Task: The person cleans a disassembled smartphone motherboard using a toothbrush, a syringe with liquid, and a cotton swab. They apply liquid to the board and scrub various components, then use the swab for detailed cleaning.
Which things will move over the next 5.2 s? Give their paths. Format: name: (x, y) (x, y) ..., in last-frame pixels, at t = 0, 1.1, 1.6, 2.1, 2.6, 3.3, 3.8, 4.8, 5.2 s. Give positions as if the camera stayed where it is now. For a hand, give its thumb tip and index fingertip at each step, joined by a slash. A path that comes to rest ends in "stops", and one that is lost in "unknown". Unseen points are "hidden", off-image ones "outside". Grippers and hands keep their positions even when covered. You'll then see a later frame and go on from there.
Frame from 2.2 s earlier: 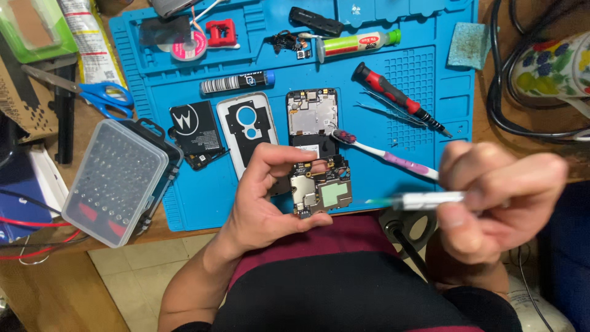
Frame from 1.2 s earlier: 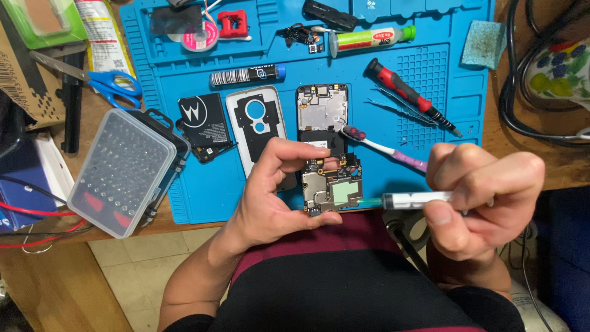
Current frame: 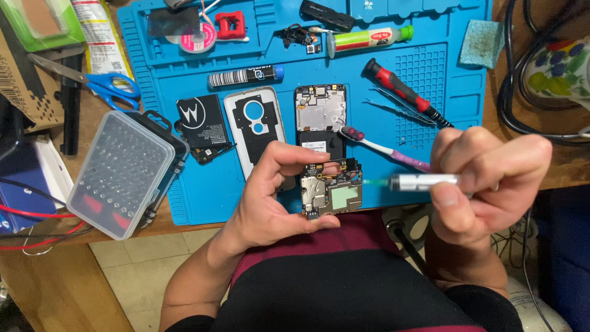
smartphone motherboard: (331, 188) (327, 187) (328, 188) (223, 198) (294, 192) (310, 196) (308, 194) (305, 191) (313, 193)
clear syringe with green needle hub: (427, 183) (422, 198) (424, 201) (451, 166) (486, 160) (427, 180) (450, 170) (398, 134) (398, 134)
pink and white toothbrush: (392, 153) (392, 153) (392, 153) (392, 153) (392, 153) (392, 153) (392, 153) (422, 159) (364, 201)
left hand: (334, 227)/(318, 158) (328, 226)/(316, 155) (330, 227)/(316, 155) (228, 264)/(199, 155) (306, 232)/(275, 162) (313, 233)/(300, 166) (312, 228)/(299, 162) (316, 230)/(290, 158) (318, 233)/(301, 165)
right hand: (440, 179)/(471, 187) (430, 202)/(461, 214) (431, 206)/(464, 219) (475, 165)/(517, 155) (515, 151)/(547, 147) (447, 175)/(483, 166) (468, 169)/(510, 162) (418, 158)/(427, 152) (364, 207)/(364, 191)

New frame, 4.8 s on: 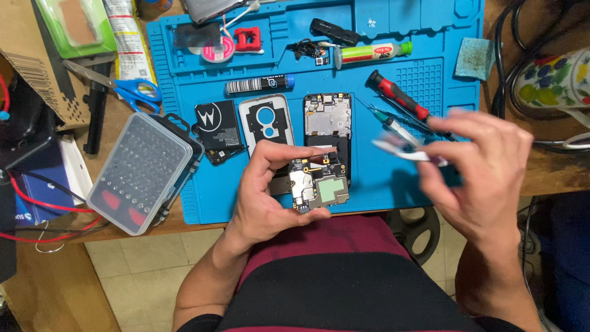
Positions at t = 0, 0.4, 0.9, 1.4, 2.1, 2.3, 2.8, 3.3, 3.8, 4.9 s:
pink and white toothbrush: (426, 158) (372, 194) (364, 193) (369, 188) (364, 206) (377, 195) (398, 172) (400, 170) (361, 190) (384, 188)
left hand: (328, 219)/(305, 152) (329, 223)/(314, 160) (331, 222)/(315, 161) (329, 219)/(316, 159) (329, 214)/(313, 159) (330, 220)/(310, 155) (321, 229)/(299, 162) (322, 228)/(302, 162) (328, 221)/(304, 161) (322, 222)/(299, 158)
right hand: (422, 157)/(430, 152) (372, 200)/(372, 185) (360, 200)/(363, 184) (365, 195)/(371, 185) (361, 212)/(359, 195) (375, 205)/(378, 187) (401, 185)/(404, 172) (402, 180)/(406, 170) (360, 198)/(362, 186) (386, 195)/(386, 184)

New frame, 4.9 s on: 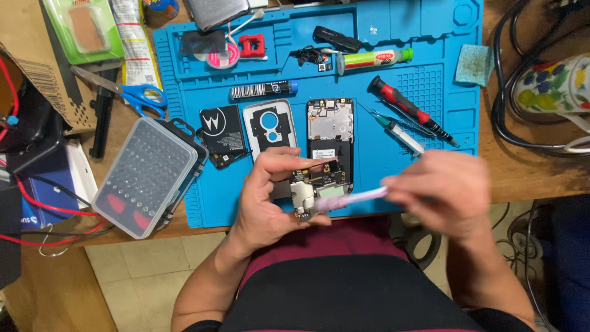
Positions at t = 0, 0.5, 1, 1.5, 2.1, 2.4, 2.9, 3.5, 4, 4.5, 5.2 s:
smartphone motherboard: (319, 191) (320, 195) (328, 195) (325, 195) (322, 197) (331, 203) (330, 206) (327, 199) stops
pink and white toothbrush: (386, 191) (400, 186) (380, 189) (386, 187) (411, 154) (401, 150) stops
white cotton swab: (250, 59) (250, 59) (250, 59) (250, 59) (250, 59) (250, 59) (250, 59) (297, 87) (345, 115) (389, 200) (341, 215)
left hand: (325, 225)/(302, 162) (327, 231)/(309, 167) (332, 229)/(316, 167) (331, 231)/(310, 166) (332, 233)/(311, 167) (341, 240)/(323, 177) (342, 241)/(321, 182) (335, 229)/(315, 172) (334, 227)/(316, 168) (336, 226)/(319, 161) (334, 234)/(322, 168)
right hand: (389, 198)/(388, 187) (405, 194)/(406, 187) (380, 196)/(384, 182) (386, 195)/(392, 183) (407, 161)/(426, 155) (368, 144)/(391, 138) (262, 52)/(287, 44) (273, 41)/(281, 47) (374, 127)/(378, 119) (403, 203)/(419, 194) (356, 219)/(347, 204)

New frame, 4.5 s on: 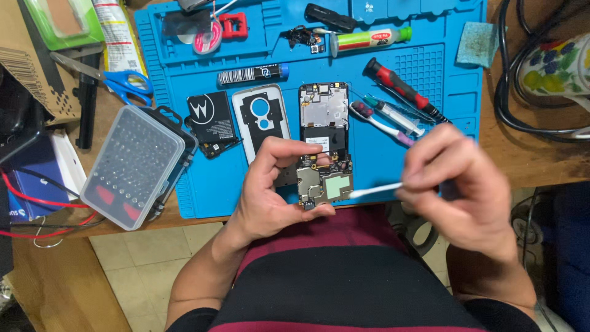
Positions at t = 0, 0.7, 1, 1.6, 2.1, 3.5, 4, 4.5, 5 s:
smartphone motherboard: (324, 181) (325, 185) (326, 185) (326, 186) stops
white cotton swab: (385, 188) (334, 205) (334, 202) (334, 203) (338, 184) (351, 174) (352, 182) (358, 180) (367, 179)
left hand: (330, 216)/(312, 148) (328, 224)/(316, 155) (328, 222)/(315, 156) (329, 225)/(316, 157) (334, 227)/(322, 161) (332, 228)/(321, 163) (332, 225)/(323, 163) (330, 225)/(319, 159) (330, 225)/(319, 159)
right hand: (400, 191)/(417, 182) (350, 209)/(341, 193) (353, 202)/(341, 189) (342, 204)/(338, 189) (347, 189)/(349, 175) (355, 174)/(361, 166) (355, 182)/(368, 177) (364, 180)/(372, 175) (374, 184)/(376, 173)

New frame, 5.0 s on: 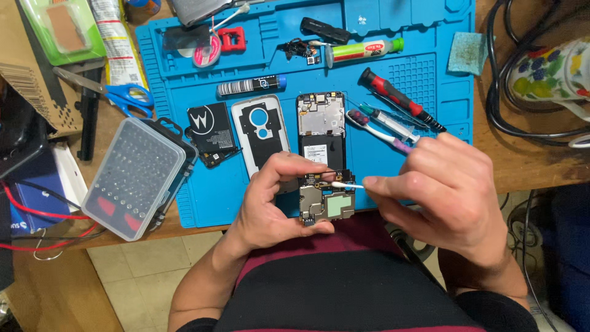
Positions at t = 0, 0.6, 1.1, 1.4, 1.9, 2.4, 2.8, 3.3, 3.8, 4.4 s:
white cotton swab: (363, 187) (372, 181) (364, 196) (364, 188) (378, 188) (375, 185) (377, 187) (369, 179) (353, 179) (338, 210)
right hand: (370, 192)/(372, 181) (371, 180)/(381, 177) (371, 209)/(370, 192) (369, 202)/(376, 188) (380, 193)/(389, 190) (380, 191)/(382, 185) (380, 190)/(382, 186) (372, 181)/(379, 175) (354, 184)/(366, 178) (347, 216)/(343, 201)

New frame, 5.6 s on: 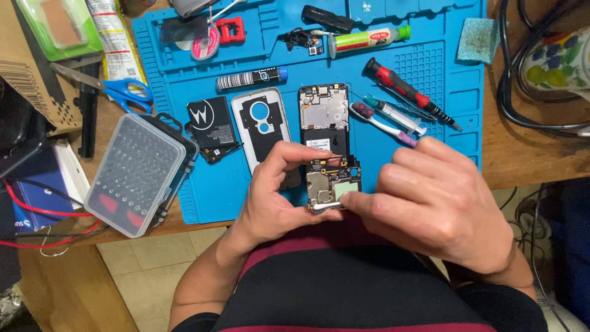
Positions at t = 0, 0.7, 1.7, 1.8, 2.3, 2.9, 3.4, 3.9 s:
white cotton swab: (343, 203) (369, 174) (399, 180) (387, 179) (377, 159) (373, 181) (379, 175) (386, 171)
left hand: (338, 220)/(323, 156) (335, 223)/(319, 157) (348, 208)/(325, 152) (348, 200)/(328, 150) (348, 204)/(306, 134) (348, 214)/(302, 138) stops
right hand: (354, 211)/(344, 194) (373, 180)/(378, 165) (399, 181)/(403, 174) (383, 182)/(386, 175) (380, 164)/(381, 154) (380, 189)/(378, 176) (387, 180)/(386, 171) (391, 171)/(390, 166)

